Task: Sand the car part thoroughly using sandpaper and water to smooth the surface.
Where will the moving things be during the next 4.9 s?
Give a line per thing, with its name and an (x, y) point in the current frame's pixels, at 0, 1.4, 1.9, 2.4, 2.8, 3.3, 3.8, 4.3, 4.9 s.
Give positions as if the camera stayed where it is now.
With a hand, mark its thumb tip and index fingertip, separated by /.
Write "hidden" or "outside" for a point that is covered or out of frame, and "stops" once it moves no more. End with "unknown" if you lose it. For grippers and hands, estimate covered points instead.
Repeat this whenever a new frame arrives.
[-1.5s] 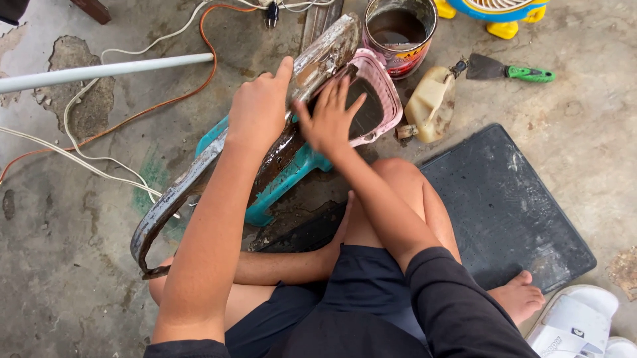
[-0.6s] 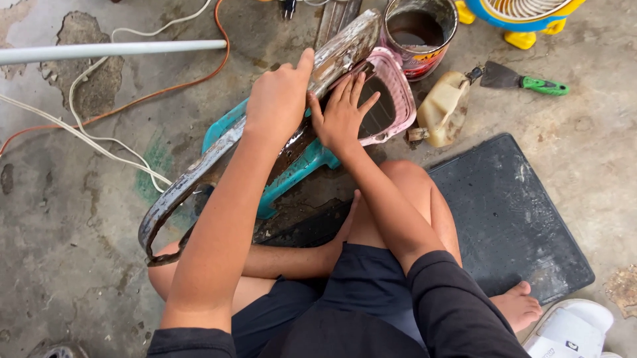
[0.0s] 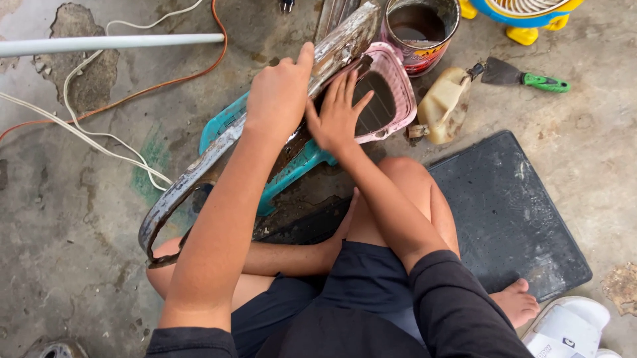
left hand: (289, 87)/(306, 44) (303, 81)/(314, 47) (306, 81)/(315, 50) (307, 79)/(314, 49) (305, 83)/(314, 53) (306, 89)/(316, 50) (304, 87)/(314, 50) (298, 89)/(315, 49) (312, 81)/(321, 55)
right hand: (305, 97)/(341, 72) (299, 117)/(324, 82) (310, 113)/(331, 78) (312, 106)/(337, 74) (314, 107)/(338, 77) (308, 105)/(336, 79) (300, 112)/(328, 81) (313, 103)/(340, 77) (312, 112)/(332, 84)

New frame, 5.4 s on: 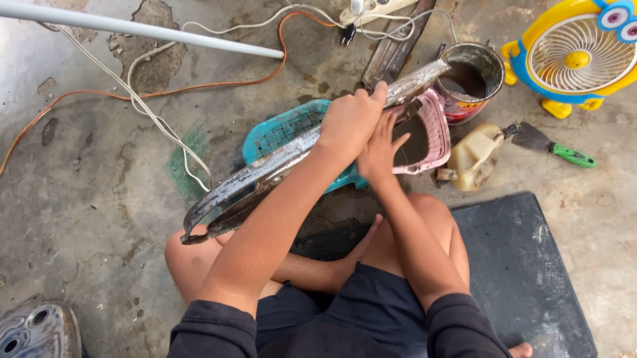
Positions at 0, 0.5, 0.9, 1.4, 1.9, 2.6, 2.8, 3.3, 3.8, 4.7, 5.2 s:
left hand: (367, 107)/(378, 86) (371, 111)/(383, 86) (369, 116)/(380, 85) (374, 109)/(382, 88) (378, 109)/(387, 88) (372, 108)/(382, 85) (369, 103)/(377, 84) (376, 106)/(386, 85) (374, 106)/(382, 84) (367, 104)/(375, 80) (379, 111)/(391, 91)
right hand: (363, 132)/(380, 110) (372, 128)/(385, 104) (377, 124)/(392, 104) (379, 121)/(390, 106) (381, 123)/(390, 101) (381, 121)/(388, 106) (378, 119)/(388, 104) (378, 125)/(385, 104) (384, 114)/(389, 101) (373, 120)/(385, 103) (369, 136)/(374, 118)

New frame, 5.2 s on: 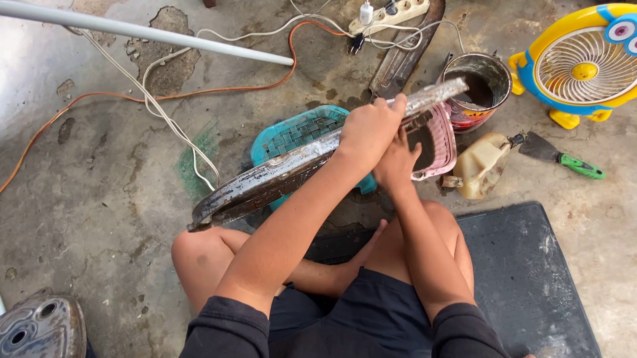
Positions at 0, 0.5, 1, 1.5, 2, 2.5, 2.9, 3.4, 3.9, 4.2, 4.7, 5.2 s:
right hand: (375, 142)/(381, 125) (373, 145)/(386, 127) (386, 137)/(406, 120) (383, 133)/(396, 119) (360, 155)/(378, 134) (363, 156)/(385, 134) (377, 141)/(396, 126) (377, 139)/(402, 127) (381, 140)/(411, 126) (388, 134)/(415, 119) (387, 133)/(411, 122) (377, 140)/(403, 125)

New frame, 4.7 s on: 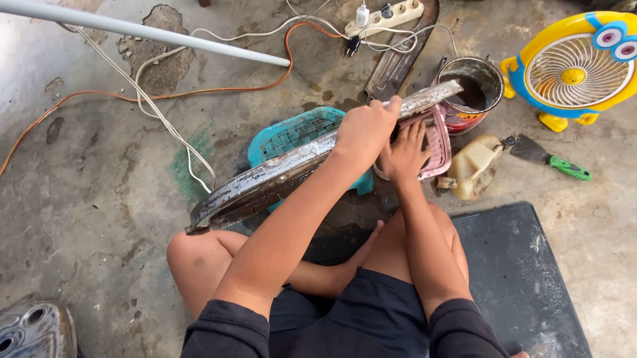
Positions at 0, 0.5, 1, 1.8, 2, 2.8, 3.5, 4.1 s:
dark brown sandpaper piece: (418, 117) (413, 123) (420, 120) (431, 115) (430, 115) (434, 115) (428, 116) (428, 115)
right hand: (385, 135)/(407, 124) (375, 141)/(400, 127) (382, 135)/(408, 126) (405, 117)/(421, 118) (402, 118)/(417, 118) (409, 116)/(423, 117) (397, 122)/(411, 123) (395, 121)/(414, 121)

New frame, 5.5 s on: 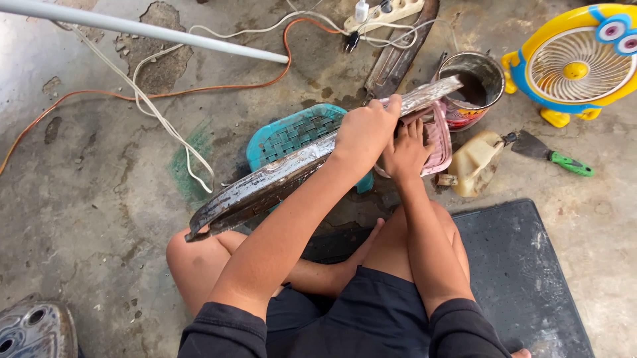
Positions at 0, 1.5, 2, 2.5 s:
dark brown sandpaper piece: (416, 116) (446, 121) (420, 134) (406, 139)
left hand: (380, 118)/(391, 97) (372, 121)/(392, 99) (373, 134)/(398, 105) (362, 124)/(391, 93)
right hand: (388, 131)/(400, 122) (473, 122)/(456, 125) (415, 136)/(419, 137) (413, 149)/(410, 142)

